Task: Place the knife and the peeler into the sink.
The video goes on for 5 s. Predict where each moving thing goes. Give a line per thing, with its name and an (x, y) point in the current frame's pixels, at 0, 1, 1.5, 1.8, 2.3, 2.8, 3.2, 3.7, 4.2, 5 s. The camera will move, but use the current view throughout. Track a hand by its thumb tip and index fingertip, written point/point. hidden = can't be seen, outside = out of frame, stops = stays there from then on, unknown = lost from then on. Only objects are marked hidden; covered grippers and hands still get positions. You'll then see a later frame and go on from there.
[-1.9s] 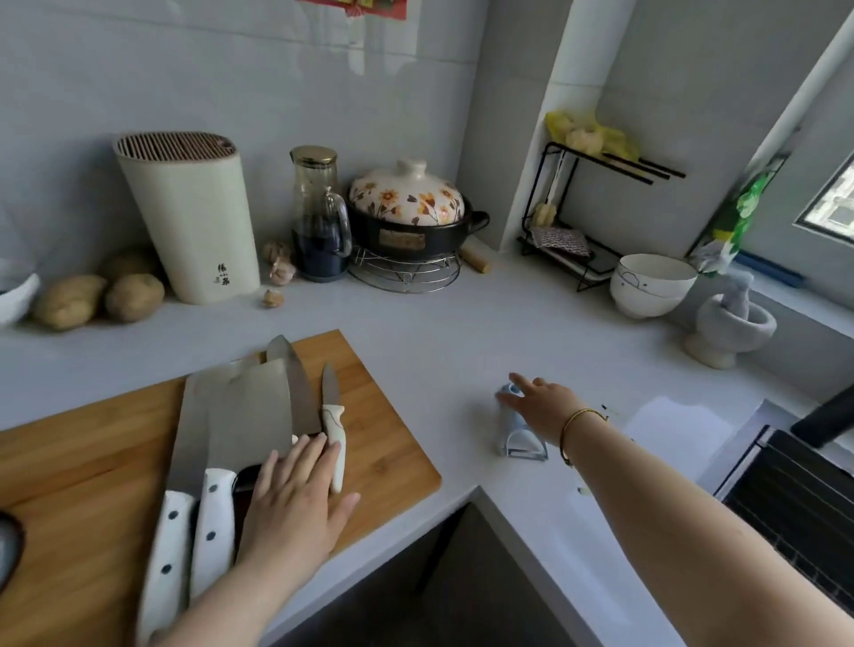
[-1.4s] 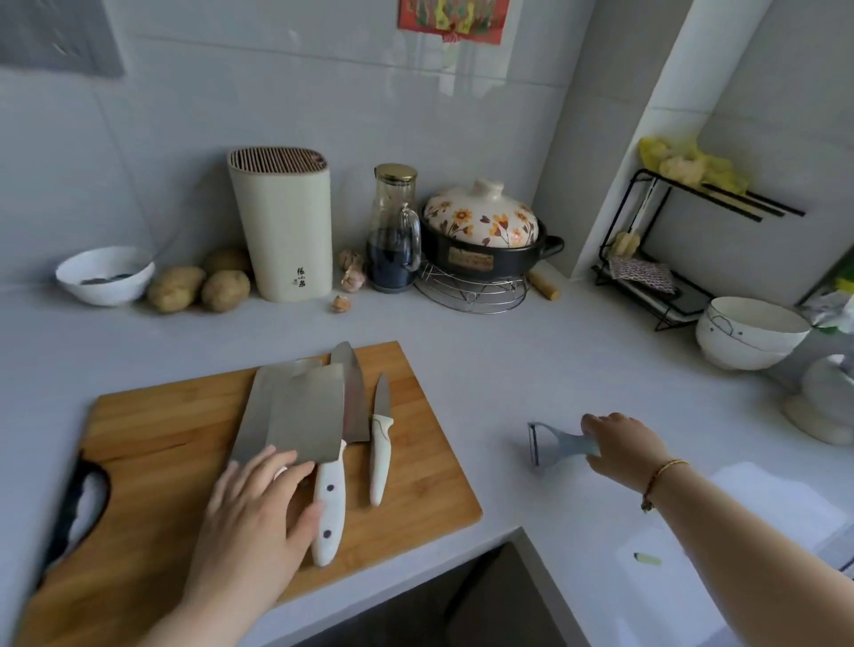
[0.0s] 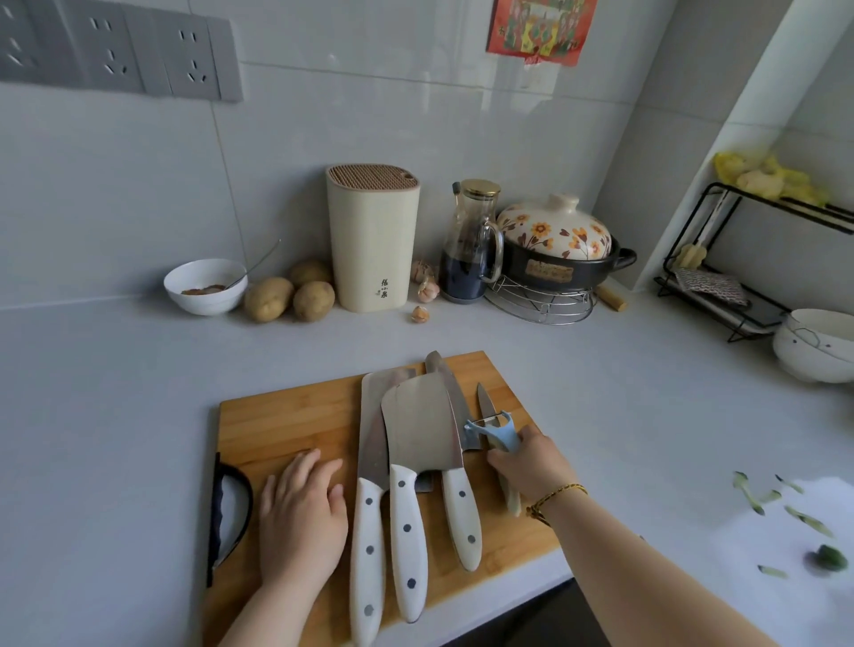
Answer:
light blue peeler: (499, 432) outside outside outside outside outside outside outside stops
small white paring knife: (496, 443) outside outside outside outside outside stops
left hand: (333, 470)/(336, 439) outside outside outside outside outside outside outside (438, 598)/(466, 643) (311, 566)/(321, 543)
right hand: (486, 445)/(506, 439) outside outside outside outside outside outside outside (646, 539)/(634, 540) (392, 502)/(406, 488)

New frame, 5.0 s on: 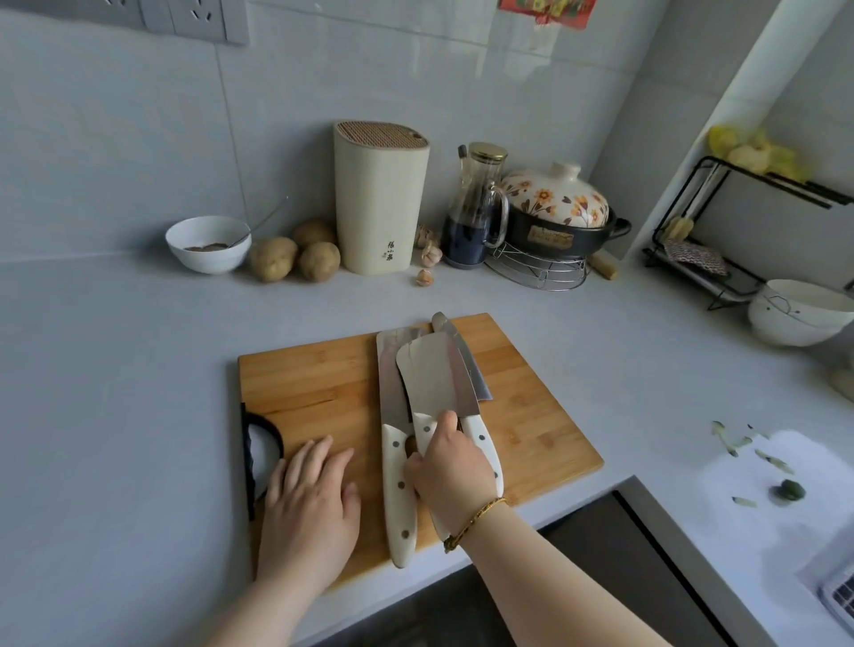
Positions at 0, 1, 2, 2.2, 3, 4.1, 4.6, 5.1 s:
small rounded cleaver with white handle: (432, 400) (564, 408) outside outside outside outside stops
left hand: (346, 501)/(350, 482) (363, 403)/(365, 392) outside outside outside outside (443, 478)/(435, 473) (370, 480)/(367, 491)
right hand: (418, 443)/(431, 431) (552, 466)/(566, 427) outside outside outside outside (653, 491)/(647, 500) (458, 433)/(478, 413)

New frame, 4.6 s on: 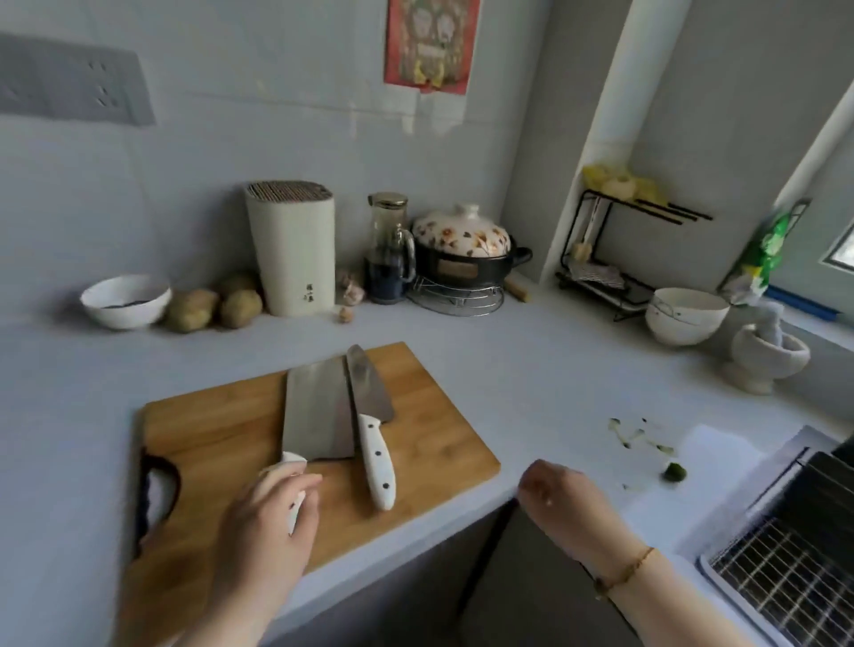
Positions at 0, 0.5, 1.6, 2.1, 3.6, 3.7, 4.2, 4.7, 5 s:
pointed chef's knife with white handle: (371, 414) (368, 407) (583, 452) outside outside outside outside stops
left hand: (312, 486)/(319, 487) (258, 503)/(263, 518) (521, 519)/(512, 537) outside outside outside outside outside (294, 531)/(305, 525)
right hand: (518, 478)/(513, 487) (350, 450)/(376, 430) (607, 528)/(613, 504) outside outside outside outside (772, 624)/outside (430, 474)/(436, 466)

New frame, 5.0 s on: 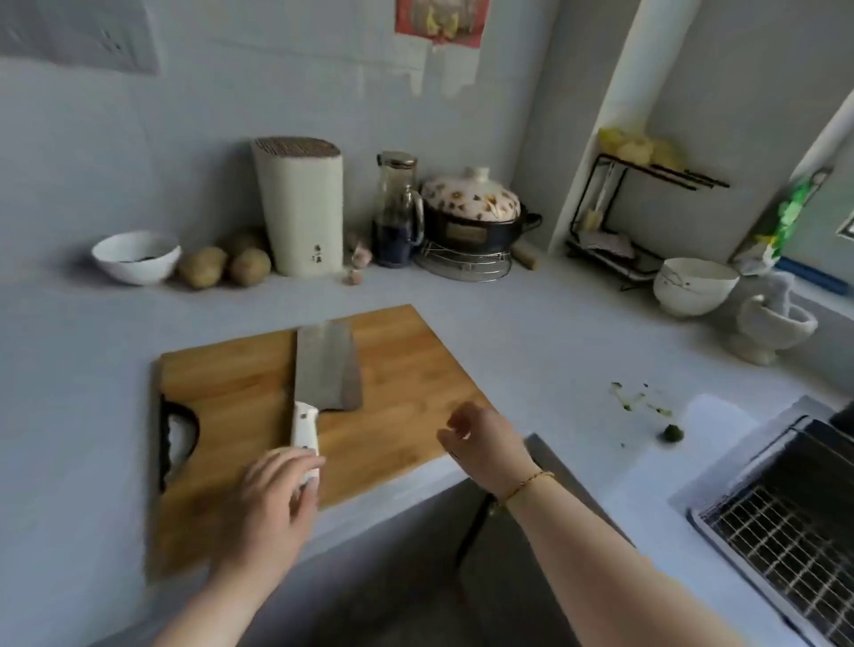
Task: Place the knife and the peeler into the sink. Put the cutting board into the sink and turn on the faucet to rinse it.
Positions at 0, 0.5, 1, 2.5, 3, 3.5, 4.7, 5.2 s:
large rectangular cleaver with white handle: (322, 387) (322, 383) (349, 377) outside outside outside outside hidden
left hand: (310, 469)/(319, 466) (234, 464)/(254, 458) (240, 464)/(260, 466) outside outside outside outside outside
right hand: (438, 424)/(444, 418) (284, 423)/(323, 400) (338, 415)/(360, 403) outside outside outside outside outside

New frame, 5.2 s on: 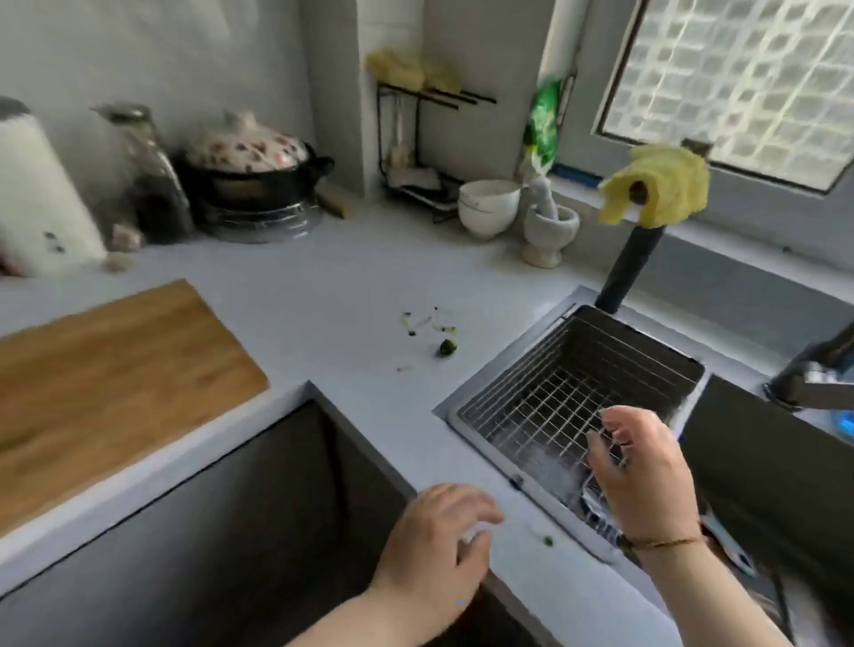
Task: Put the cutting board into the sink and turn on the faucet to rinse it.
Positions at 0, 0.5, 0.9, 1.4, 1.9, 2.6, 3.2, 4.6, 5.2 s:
wooden cutting board with black handle: (87, 394) (87, 394) (69, 425) (73, 430) (38, 437) (75, 443) (176, 417) outside hidden
left hand: (493, 540)/(513, 521) outside/(13, 444) outside outside outside (75, 492)/(116, 463) (84, 394)/(74, 361) (612, 524)/(577, 447) (722, 595)/(696, 532)
right hand: (587, 447)/(596, 426) (211, 352)/(224, 333) (193, 364)/(210, 339) (202, 346)/(214, 316) (191, 400)/(211, 374) (115, 542)/(156, 528) (285, 436)/(268, 446) outside unknown

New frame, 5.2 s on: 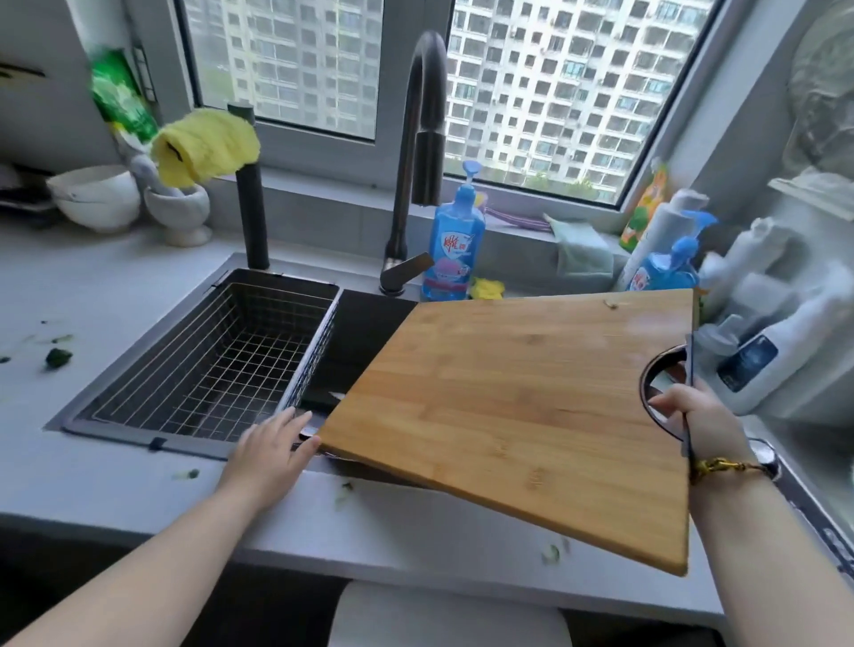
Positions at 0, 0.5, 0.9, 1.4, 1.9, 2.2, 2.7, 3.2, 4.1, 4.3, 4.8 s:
wooden cutting board with black handle: (527, 407) (431, 381) (388, 392) (362, 391) (363, 401) (369, 417) (366, 435) stops
left hand: (320, 429)/(311, 400) (280, 416)/(275, 390) (275, 413)/(264, 437) (273, 410)/(264, 431) (274, 414)/(260, 430) (275, 415)/(260, 430) (278, 413)/(263, 426) (275, 410)/(261, 435) (336, 335)/(338, 305) (343, 331)/(340, 301) (346, 330)/(342, 301)
right hand: (649, 397)/(657, 387) (499, 359)/(503, 344) (449, 370)/(449, 352) (423, 364)/(420, 350) (428, 376)/(428, 370) (447, 407)/(444, 406) (456, 439)/(457, 440) (456, 416)/(460, 417) (441, 327)/(447, 323) (444, 310)/(457, 297) (419, 255)/(423, 255)

